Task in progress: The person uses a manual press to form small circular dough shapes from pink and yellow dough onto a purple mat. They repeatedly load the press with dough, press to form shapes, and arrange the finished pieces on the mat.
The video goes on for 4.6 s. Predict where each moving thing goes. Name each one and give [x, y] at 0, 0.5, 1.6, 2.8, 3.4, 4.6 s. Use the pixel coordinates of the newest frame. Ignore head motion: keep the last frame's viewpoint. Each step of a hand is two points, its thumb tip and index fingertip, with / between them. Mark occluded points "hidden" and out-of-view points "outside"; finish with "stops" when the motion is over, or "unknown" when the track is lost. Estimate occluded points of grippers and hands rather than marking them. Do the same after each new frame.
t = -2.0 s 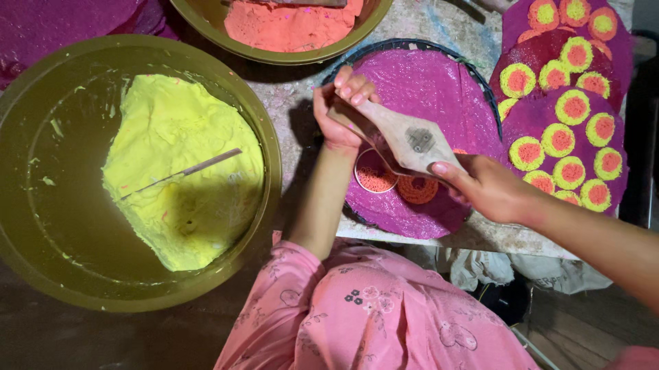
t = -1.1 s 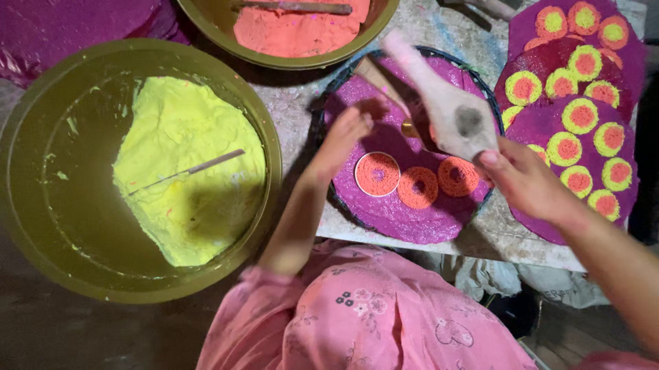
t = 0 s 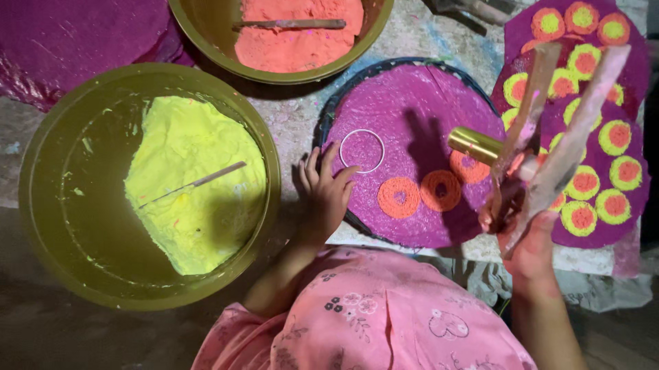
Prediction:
wooden dough press with brass barrel: [530, 164] [477, 164] [386, 142] [533, 162] [414, 264] [223, 19]
thin white ring: [361, 151] [363, 172] [360, 175] [367, 160] [372, 123] [372, 123]
left hand: [353, 186]/[355, 172] [371, 195]/[371, 176] [299, 103]/[315, 116] [372, 186]/[360, 126] [416, 271]/[428, 240] [236, 56]/[244, 59]
right hand: [560, 217]/[505, 183] [507, 206]/[460, 189] [407, 159]/[419, 159] [558, 208]/[496, 208] [448, 296]/[476, 243] outside

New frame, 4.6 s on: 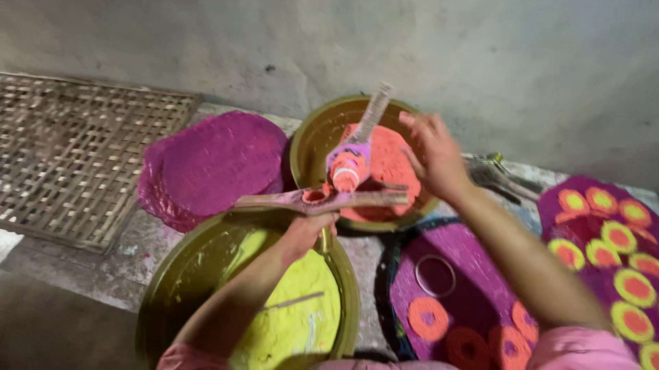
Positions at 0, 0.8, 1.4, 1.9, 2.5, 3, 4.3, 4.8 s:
wooden dough press with brass barrel: [332, 190] [318, 179] [320, 174] [304, 169] [319, 149] [339, 164] [299, 153] [299, 151]
knife smeared with pink dough: hidden [400, 152] [393, 177] [373, 159] [398, 176] [396, 160] [347, 180] [383, 204]
left hand: [336, 215]/[339, 216] [320, 205]/[320, 197] [317, 191]/[325, 197] [296, 188]/[311, 186] [327, 170]/[330, 166] [352, 175]/[325, 129] [320, 159]/[309, 148] [317, 157]/[302, 142]
right hand: [403, 152]/[403, 126] [430, 180]/[416, 172] [411, 197]/[401, 182] [391, 172]/[382, 155] [414, 189]/[398, 179] [417, 176]/[402, 168] [357, 182]/[359, 184] [398, 207]/[378, 201]

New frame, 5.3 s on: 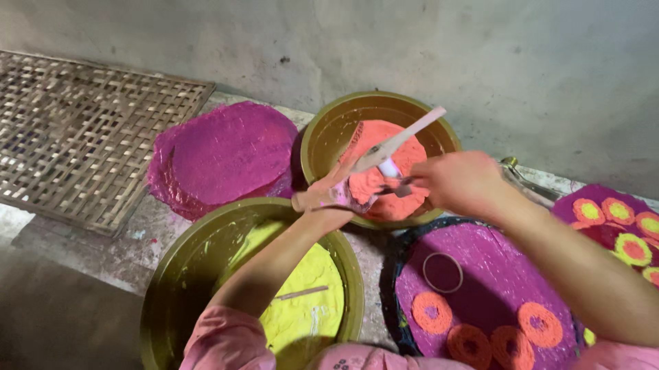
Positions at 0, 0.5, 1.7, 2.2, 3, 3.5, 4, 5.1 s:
wooden dough press with brass barrel: [345, 185] [331, 183] [336, 175] [358, 202] [343, 223] [328, 211] [321, 175] [405, 272]
knife smeared with pink dough: [399, 185] [388, 196] [429, 182] [400, 212] [374, 237] [371, 228] [359, 224] [345, 177]
left hand: [367, 193]/[353, 152] [352, 193]/[337, 170] [353, 201]/[318, 145] [366, 219]/[359, 183] [352, 234]/[361, 225] [340, 211]/[333, 185] [332, 187]/[323, 162] [395, 301]/[393, 264]
right hand: [423, 195]/[412, 183] [408, 214]/[400, 194] [454, 202]/[431, 181] [413, 224]/[404, 215] [403, 255]/[392, 241] [411, 245]/[403, 229] [390, 249]/[380, 225] [468, 259]/[476, 187]

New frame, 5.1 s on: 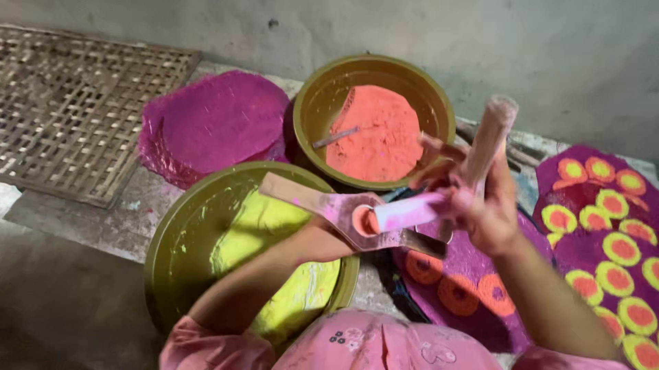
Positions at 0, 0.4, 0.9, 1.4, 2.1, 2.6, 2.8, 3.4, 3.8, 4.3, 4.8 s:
wooden dough press with brass barrel: [396, 214] [404, 297] [530, 307] outside [611, 293] [651, 332] [649, 336] [491, 315] [495, 277] [486, 277] [467, 270]
thin white ring: [433, 232] [433, 232] [433, 232] [433, 232] [433, 232] [433, 232] [444, 279] [451, 286] stops
round dark tray with purple mat: [474, 267] [474, 267] [474, 267] [446, 259] [464, 251] [475, 259] stops
left hand: [387, 244]/[386, 213] [396, 313]/[411, 289] [484, 284]/[491, 247] [381, 273]/[384, 270] [409, 299]/[399, 283] [422, 308]/[412, 275] [442, 311]/[445, 295] [424, 235]/[469, 221] [418, 217]/[428, 213] [414, 220]/[427, 220] [404, 205]/[412, 210]
right hand: [455, 190]/[463, 124] [428, 323]/[428, 290] outside/[516, 322] outside/[528, 358] [570, 290]/[613, 288] [582, 340]/[607, 326] [578, 352]/[619, 335] [553, 347]/[496, 349] [536, 295]/[523, 334] [519, 300]/[526, 340] [495, 293]/[498, 329]

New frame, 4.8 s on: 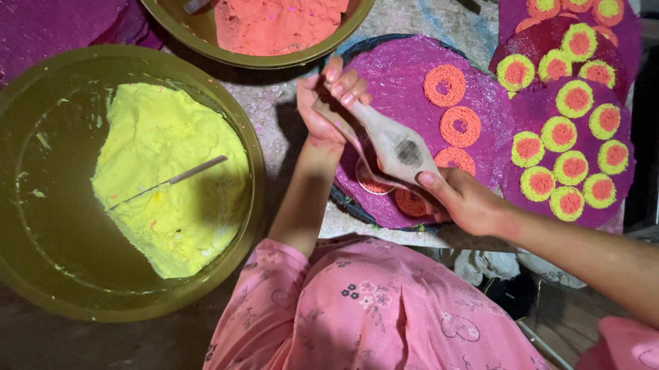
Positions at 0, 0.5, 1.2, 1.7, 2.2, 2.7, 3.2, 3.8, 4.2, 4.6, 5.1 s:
wooden dough press with brass barrel: [396, 152] [490, 126] [574, 174] [574, 189] [461, 141] [444, 131] [432, 119] [500, 99] [554, 140] [565, 156] [398, 213]
thin white ring: [376, 176] [376, 176] [389, 162] [417, 145] [420, 150] [420, 150] [420, 150] [420, 150] [421, 145] [421, 135] [347, 117]
left hand: [315, 78]/[327, 83] [389, 110]/[405, 92] [387, 191]/[384, 127] [415, 164]/[426, 106] [377, 49]/[402, 70] [362, 64]/[379, 84] [351, 36]/[369, 63] [435, 100]/[422, 84] [419, 166]/[413, 112] [419, 157]/[410, 105] [385, 180]/[401, 141]
right hand: [427, 174]/[431, 207] [524, 158]/[496, 171] [607, 239]/[536, 183] [600, 249]/[538, 202] [492, 159]/[486, 201] [470, 148]/[474, 175] [452, 139]/[453, 154] [528, 133]/[514, 151] [574, 189]/[518, 191] [585, 209]/[528, 201] [442, 246]/[451, 217]

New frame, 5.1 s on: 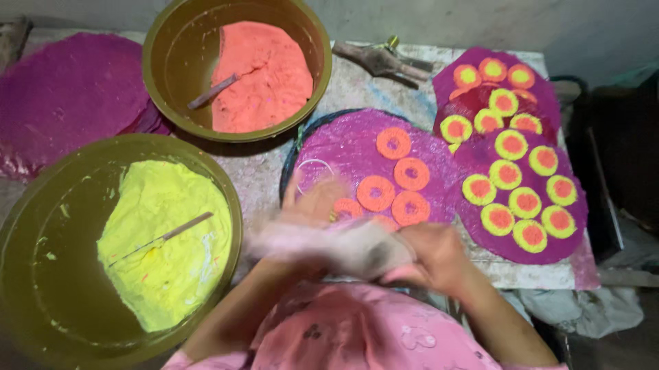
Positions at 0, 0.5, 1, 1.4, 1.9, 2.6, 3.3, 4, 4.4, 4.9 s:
wooden dough press with brass barrel: [355, 250] [297, 310] [176, 186] [125, 61] [156, 62] [195, 73] [178, 54] [150, 60] [157, 60] [179, 90]
knife smeared with pink dough: [214, 91] [214, 91] [214, 91] [218, 86] [254, 69] [307, 52] [282, 75] [268, 97] [262, 107] [279, 93]
left hand: [343, 222]/[347, 188] [260, 313]/[277, 285] [146, 224]/[199, 204] [152, 76]/[154, 73] [182, 74]/[176, 58] [214, 106]/[204, 71] [202, 82]/[156, 22] [169, 58]/[153, 50] [178, 62]/[160, 55] [200, 94]/[196, 72]
right hand: [396, 275]/[404, 250] [315, 336]/[307, 298] [279, 146]/[270, 138] [198, 84]/[192, 83] [214, 69]/[211, 74] [312, 82]/[308, 70] [285, 85]/[275, 66] [207, 66]/[216, 71] [250, 115]/[239, 107] [279, 82]/[271, 86]

